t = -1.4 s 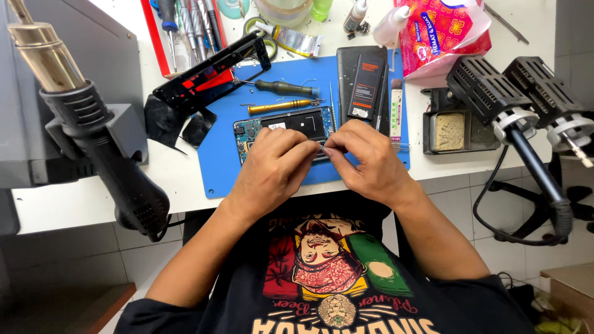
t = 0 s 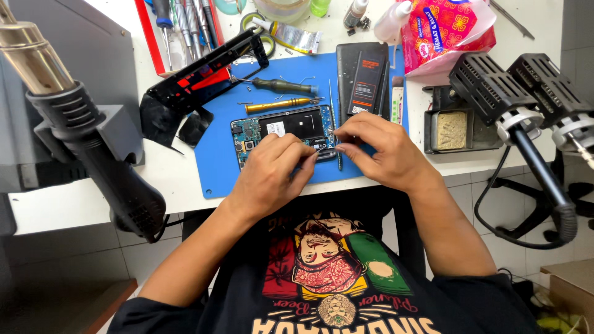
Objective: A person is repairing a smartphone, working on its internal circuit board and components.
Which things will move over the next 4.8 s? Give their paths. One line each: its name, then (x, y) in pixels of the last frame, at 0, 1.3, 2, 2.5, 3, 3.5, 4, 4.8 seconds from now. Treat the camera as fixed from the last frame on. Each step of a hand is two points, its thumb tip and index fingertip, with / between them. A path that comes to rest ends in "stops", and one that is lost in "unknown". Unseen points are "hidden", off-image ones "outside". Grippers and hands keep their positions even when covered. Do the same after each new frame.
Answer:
left hand: (314, 155)/(314, 155) (319, 151)/(321, 148) (321, 146)/(322, 142) stops
right hand: (337, 143)/(335, 138) (333, 141)/(330, 142) (335, 129)/(335, 128) (333, 131)/(334, 129) stops

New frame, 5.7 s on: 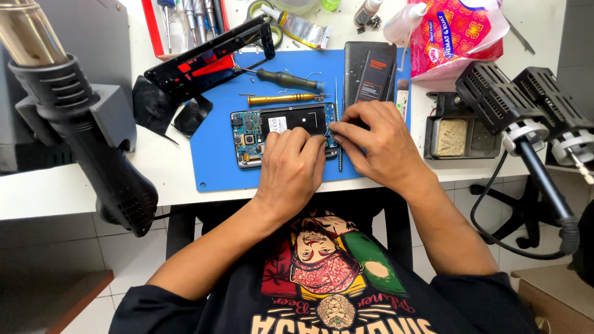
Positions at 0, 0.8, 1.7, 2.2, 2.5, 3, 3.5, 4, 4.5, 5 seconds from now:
opened smartphone with exposed circuit board: (283, 135) (283, 135) (284, 136) (284, 135) (279, 135) (269, 135) (265, 133) (262, 132) stops
left hand: (321, 144)/(322, 140) (323, 144)/(322, 141) (322, 144)/(323, 139) (310, 149)/(312, 146) (305, 151)/(305, 148) (306, 146)/(301, 144) (300, 146)/(295, 146) (299, 150)/(295, 153) stops
right hand: (335, 133)/(334, 128) (338, 135)/(329, 130) (335, 134)/(334, 125) (324, 137)/(323, 114) (321, 153)/(317, 121) (308, 161)/(304, 112) (304, 165)/(306, 117) (320, 138)/(311, 121) (313, 131)/(308, 118) (314, 132)/(311, 116)

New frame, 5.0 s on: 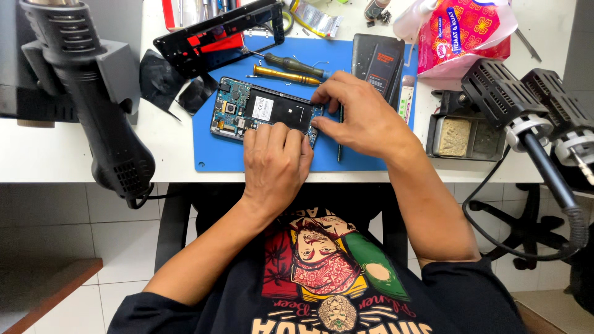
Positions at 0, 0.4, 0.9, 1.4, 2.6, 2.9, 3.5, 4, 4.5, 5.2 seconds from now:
right hand: (319, 121)/(317, 105) (319, 122)/(317, 104) (319, 122)/(318, 103) (319, 121)/(318, 104) (322, 126)/(328, 134) stops

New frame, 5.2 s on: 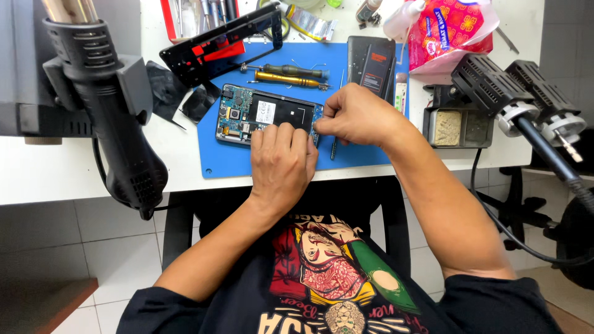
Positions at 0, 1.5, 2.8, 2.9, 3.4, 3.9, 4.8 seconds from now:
left hand: (308, 138)/(300, 147) (300, 134)/(296, 136) (294, 123)/(293, 131) (292, 123)/(293, 131) (296, 124)/(290, 129) (295, 129)/(287, 135) (284, 134)/(283, 133)
right hand: (314, 129)/(330, 135) (316, 127)/(325, 134) (319, 140)/(314, 133) (316, 143)/(317, 135) (313, 145)/(316, 133) (308, 153)/(315, 132) (303, 157)/(303, 130)

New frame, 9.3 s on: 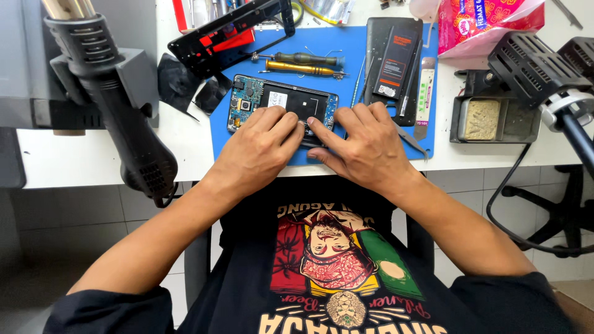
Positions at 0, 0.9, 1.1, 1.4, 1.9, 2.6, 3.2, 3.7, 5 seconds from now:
metal tweezers: (355, 97) (355, 97) (355, 97) (350, 102) (365, 102) (365, 108) (362, 126) (354, 127) (353, 129)
right hand: (310, 148)/(310, 120) (341, 124)/(344, 99) (342, 123)/(345, 101) (361, 115)/(345, 107) (364, 96)/(356, 101) (343, 123)/(353, 103) (333, 135)/(341, 125) (328, 134)/(331, 131) (327, 134)/(329, 132)

